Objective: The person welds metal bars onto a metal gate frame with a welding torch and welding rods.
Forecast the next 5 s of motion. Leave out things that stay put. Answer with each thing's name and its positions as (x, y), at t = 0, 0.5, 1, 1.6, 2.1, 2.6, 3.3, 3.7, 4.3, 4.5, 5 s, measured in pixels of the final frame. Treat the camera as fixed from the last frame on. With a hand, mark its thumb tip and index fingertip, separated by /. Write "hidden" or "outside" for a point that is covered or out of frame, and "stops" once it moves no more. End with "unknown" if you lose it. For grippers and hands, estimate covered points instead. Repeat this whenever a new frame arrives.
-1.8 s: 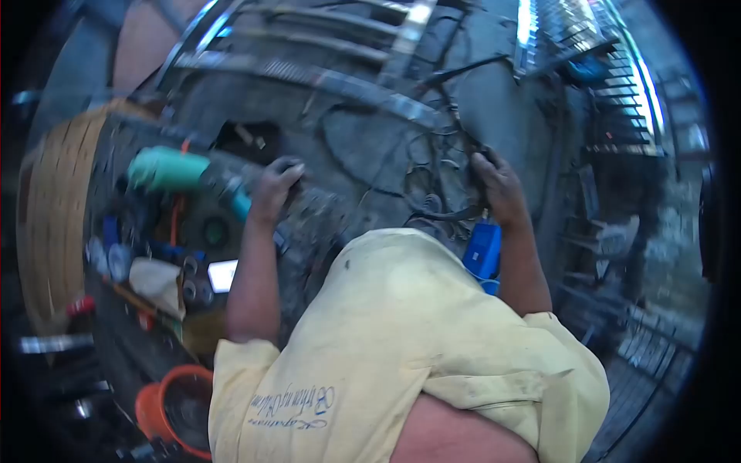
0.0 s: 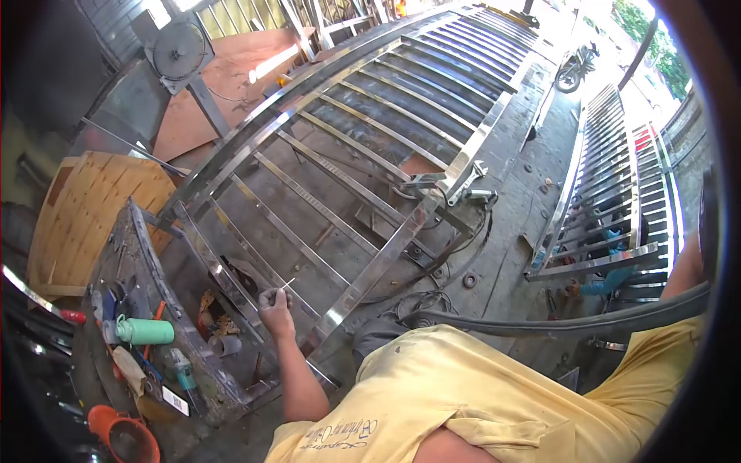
black TIG welding torch with hose: hidden hidden hidden (342, 91) (336, 98) (326, 93) stops
short thin welding rod: (285, 286) (270, 254) (282, 161) (312, 93) stops
left hand: (279, 288)/(278, 290) (263, 258)/(264, 258) (278, 156)/(276, 158) (308, 95)/(307, 95) (310, 98)/(309, 98) stops

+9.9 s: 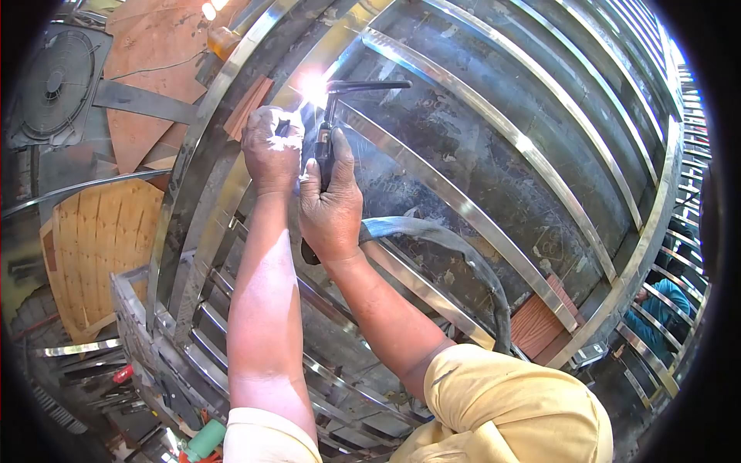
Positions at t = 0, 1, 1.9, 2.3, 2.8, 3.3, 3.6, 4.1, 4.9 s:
black TIG welding torch with hose: (325, 132) (326, 134) (324, 136) (326, 136) (324, 136) (324, 137) (324, 137) (324, 137) (352, 136)
left hand: (295, 120)/(288, 121) (296, 121)/(288, 122) (296, 121)/(287, 122) (297, 121)/(288, 122) (297, 122)/(288, 121) (296, 124)/(287, 119) (297, 122)/(288, 122) (296, 121)/(287, 122) (305, 137)/(288, 138)
right hand: (310, 169)/(339, 131) (313, 167)/(342, 131) (313, 169)/(340, 131) (313, 169)/(342, 133) (313, 170)/(341, 133) (312, 174)/(337, 135) (310, 172)/(340, 133) (311, 174)/(340, 134) (333, 167)/(384, 141)

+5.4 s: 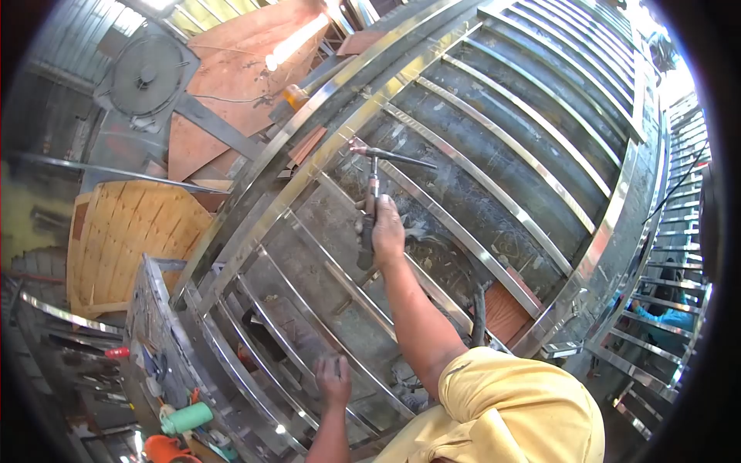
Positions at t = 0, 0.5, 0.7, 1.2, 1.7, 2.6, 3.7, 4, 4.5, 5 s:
black TIG welding torch with hose: (373, 191) (284, 446) outside outside outside hidden outside outside hidden hidden
longer thin welding rod: hidden hidden hidden hidden hidden (542, 269) (280, 450) outside outside (618, 397)
left hand: (342, 358)/(338, 355) outside outside outside outside (533, 270)/(530, 262) (283, 447)/(284, 440) outside/(330, 458) (556, 458)/(563, 449) (622, 396)/(627, 388)
right hand: (383, 197)/(365, 200) (306, 459)/(294, 440) outside outside outside outside/(416, 445) outside outside unknown

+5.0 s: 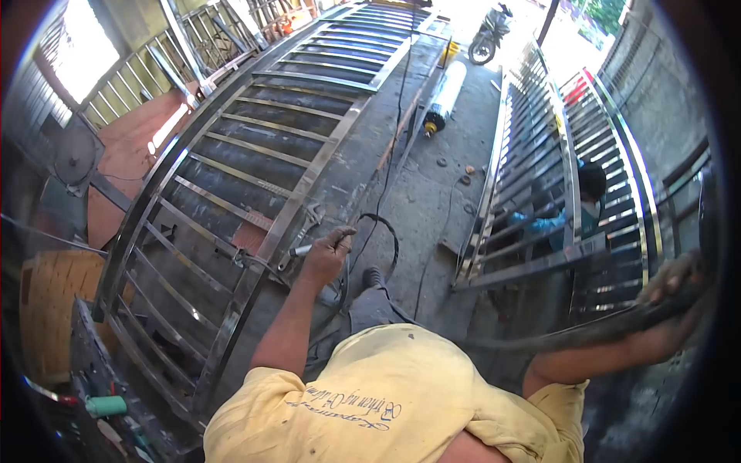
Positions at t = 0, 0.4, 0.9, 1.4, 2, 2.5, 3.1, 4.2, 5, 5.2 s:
longer thin welding rod: (340, 241) (280, 189) (214, 209) (222, 151) (241, 87) stops
left hand: (346, 239)/(349, 231) (284, 187)/(286, 182) (220, 206)/(220, 206) (220, 150)/(221, 152) (240, 86)/(238, 88) stops

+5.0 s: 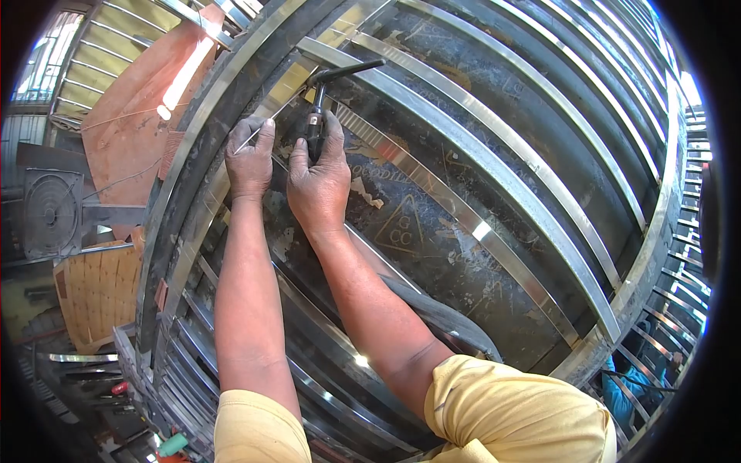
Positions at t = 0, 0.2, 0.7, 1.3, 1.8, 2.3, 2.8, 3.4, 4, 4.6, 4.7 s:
black TIG welding torch with hose: (315, 119) (316, 119) (323, 121) (333, 122) (325, 120) stops
left hand: (269, 122)/(265, 126) (267, 122)/(263, 124) (262, 130)/(258, 113) (270, 124)/(265, 124) stops
right hand: (303, 144)/(332, 113) (302, 143)/(332, 113) (303, 148)/(310, 123) (313, 147)/(352, 118) (310, 147)/(345, 115) (309, 147)/(338, 115) stops

